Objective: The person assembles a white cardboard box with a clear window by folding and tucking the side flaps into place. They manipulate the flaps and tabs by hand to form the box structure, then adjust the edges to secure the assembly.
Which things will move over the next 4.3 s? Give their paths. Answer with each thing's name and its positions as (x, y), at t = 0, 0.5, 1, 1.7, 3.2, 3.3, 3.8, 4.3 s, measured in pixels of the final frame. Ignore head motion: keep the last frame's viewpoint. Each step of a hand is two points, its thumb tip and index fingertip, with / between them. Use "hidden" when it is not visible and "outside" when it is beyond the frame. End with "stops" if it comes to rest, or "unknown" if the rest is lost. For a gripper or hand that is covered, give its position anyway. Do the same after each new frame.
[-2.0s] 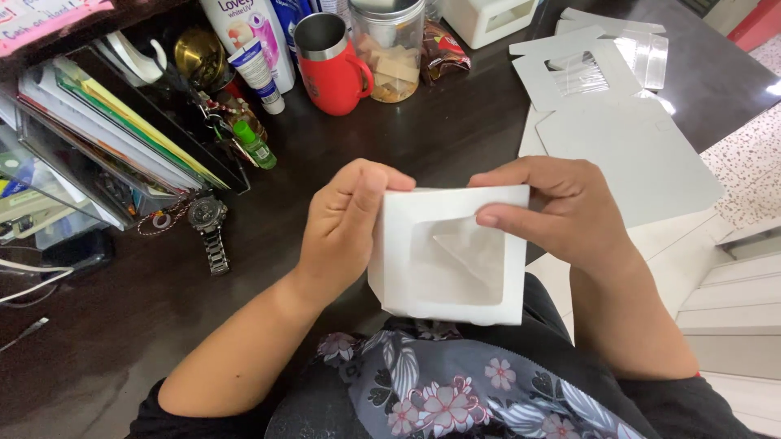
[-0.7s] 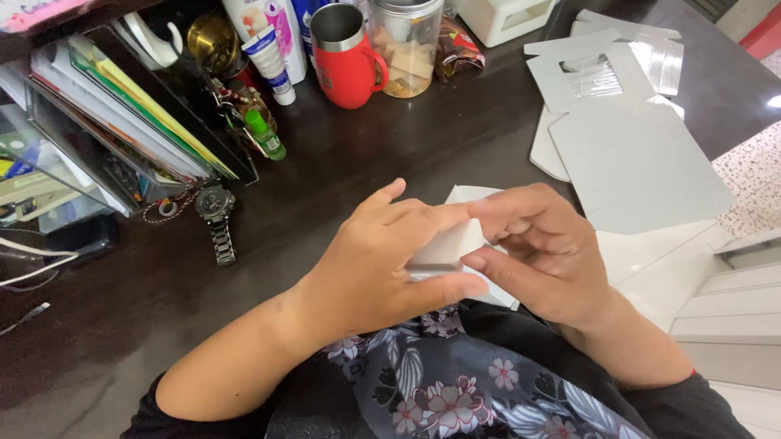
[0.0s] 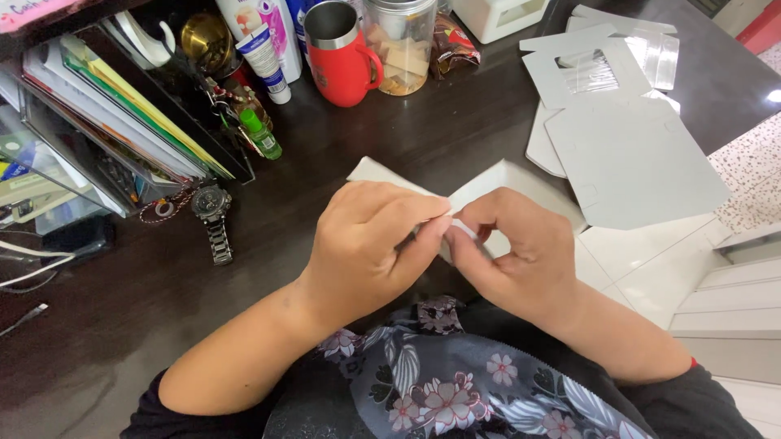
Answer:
white cardboard box with clear window: (464, 207) (467, 197) (439, 167) (482, 161) (398, 162) (384, 198) (393, 235) (341, 260)
left hand: (440, 214)/(446, 207) (432, 242)/(427, 228) (450, 251)/(405, 243) (412, 209)/(400, 215) (446, 241)/(442, 222) (442, 243)/(466, 194) (468, 281)/(471, 228) (457, 227)/(433, 214)
right hand: (456, 227)/(466, 238) (460, 246)/(446, 245) (455, 246)/(448, 233) (461, 219)/(455, 214) (470, 233)/(465, 228) (469, 250)/(460, 240) (472, 246)/(467, 257) (501, 228)/(471, 200)

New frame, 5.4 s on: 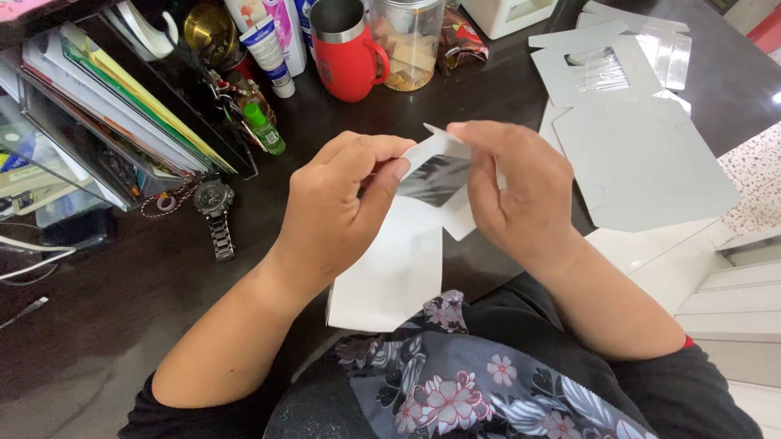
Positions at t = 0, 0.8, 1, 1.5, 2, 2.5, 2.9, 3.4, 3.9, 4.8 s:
white cardboard box with clear window: (405, 229) (384, 235) (403, 223) (405, 214) (416, 234) (425, 217) (431, 218) (444, 221) stops
left hand: (397, 161)/(407, 150) (390, 167)/(393, 148) (403, 161)/(415, 148) (396, 151)/(416, 146) (417, 176)/(426, 167) (432, 180)/(426, 163) (434, 179)/(427, 175) (439, 183)/(434, 174) stops
right hand: (488, 147)/(459, 134) (462, 136)/(432, 129) (446, 129)/(430, 111) (450, 142)/(418, 120) (451, 152)/(457, 130) (459, 166)/(470, 148) (457, 174)/(456, 158) (460, 184)/(463, 169) (466, 180)/(491, 151) (491, 186)/(481, 186)

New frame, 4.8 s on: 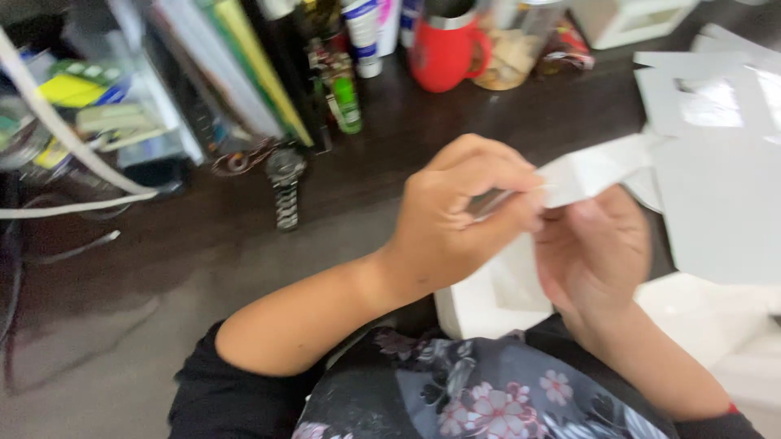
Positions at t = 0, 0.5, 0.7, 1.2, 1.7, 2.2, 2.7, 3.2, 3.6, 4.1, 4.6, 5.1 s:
white cardboard box with clear window: (525, 238) (557, 241) (546, 241) (547, 247) (531, 244) (536, 207) (547, 201) (551, 205) (554, 208) (559, 200) (572, 201) (555, 217)
left hand: (539, 195)/(537, 188) (545, 198)/(544, 191) (545, 207)/(550, 196) (540, 219)/(549, 217) (506, 203)/(513, 208) (508, 167)/(495, 178) (527, 160)/(516, 162) (531, 167)/(522, 168) (530, 170)/(523, 172) (522, 177)/(520, 177) (526, 183)/(522, 185) (517, 187)/(517, 193)
right hand: (583, 208)/(569, 205) (588, 212)/(568, 193) (597, 203)/(589, 177) (598, 214)/(607, 244) (585, 218)/(593, 245) (515, 188)/(517, 184) (514, 174)/(517, 177) (515, 177)/(518, 184) (512, 185)/(519, 187) (519, 188)/(520, 194) (531, 189)/(535, 202) (524, 203)/(504, 200)

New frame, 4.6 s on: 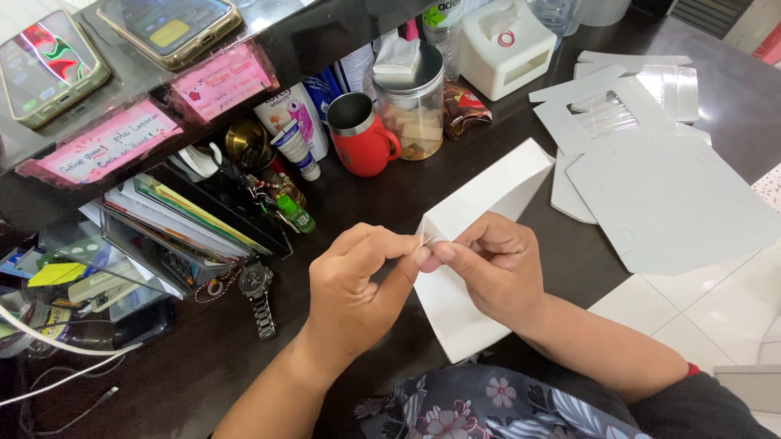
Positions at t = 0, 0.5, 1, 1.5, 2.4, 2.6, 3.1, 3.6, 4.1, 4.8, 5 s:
white cardboard box with clear window: (470, 250) (466, 265) (463, 271) (460, 265) (462, 264) (462, 266) (461, 265) (459, 266) (461, 271) (469, 271) (470, 271)
right hand: (438, 249)/(447, 257) (444, 257)/(430, 258) (416, 282)/(413, 272) (457, 246)/(460, 242) (445, 246)/(449, 248) (444, 246)/(448, 248) (443, 248)/(447, 249) (443, 255)/(444, 245) (437, 255)/(434, 238) stops

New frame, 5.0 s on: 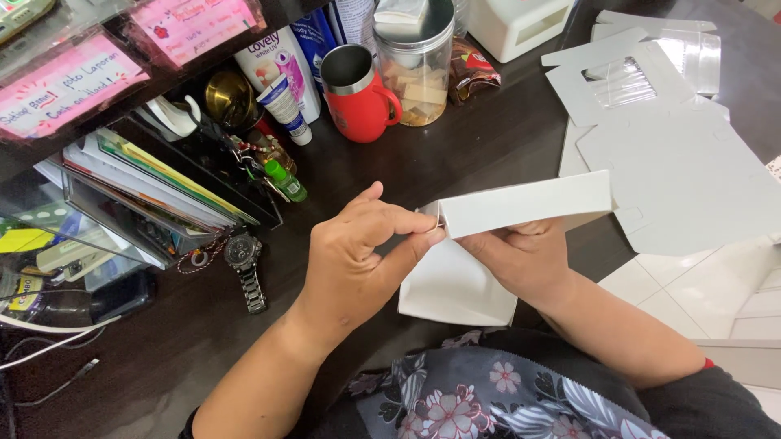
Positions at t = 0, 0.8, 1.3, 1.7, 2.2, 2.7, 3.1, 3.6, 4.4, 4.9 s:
white cardboard box with clear window: (482, 246) (495, 249) (480, 248) (481, 247) (483, 252) (479, 253) (434, 256) (443, 259) (422, 219) (410, 254)
left hand: (440, 233)/(435, 224) (430, 232)/(430, 232) (457, 252)/(431, 198) (437, 246)/(447, 191) (430, 236)/(459, 197) (415, 231)/(434, 184) (356, 211)/(384, 163) (373, 214)/(400, 166) (355, 207)/(364, 180) (351, 248)/(362, 234)
right hand: (450, 226)/(448, 210) (447, 225)/(443, 226) (448, 244)/(432, 266) (444, 238)/(448, 277) (448, 238)/(456, 262) (438, 259)/(428, 254) (555, 329)/(550, 302) (507, 228)/(517, 180) (475, 179)/(458, 153) (464, 240)/(445, 223)

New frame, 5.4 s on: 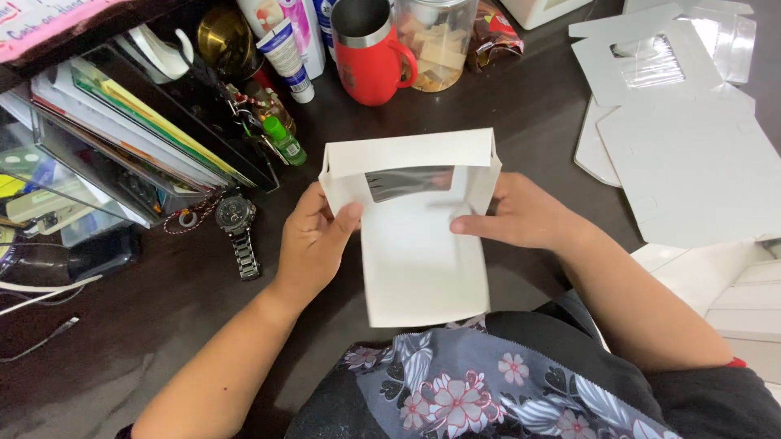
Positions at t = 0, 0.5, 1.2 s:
white cardboard box with clear window: (417, 222) (441, 251) (409, 227)
left hand: (359, 208)/(357, 189) (375, 240)/(386, 220) (358, 216)/(365, 199)
right hand: (456, 219)/(443, 189) (464, 220)/(449, 216) (456, 246)/(449, 192)

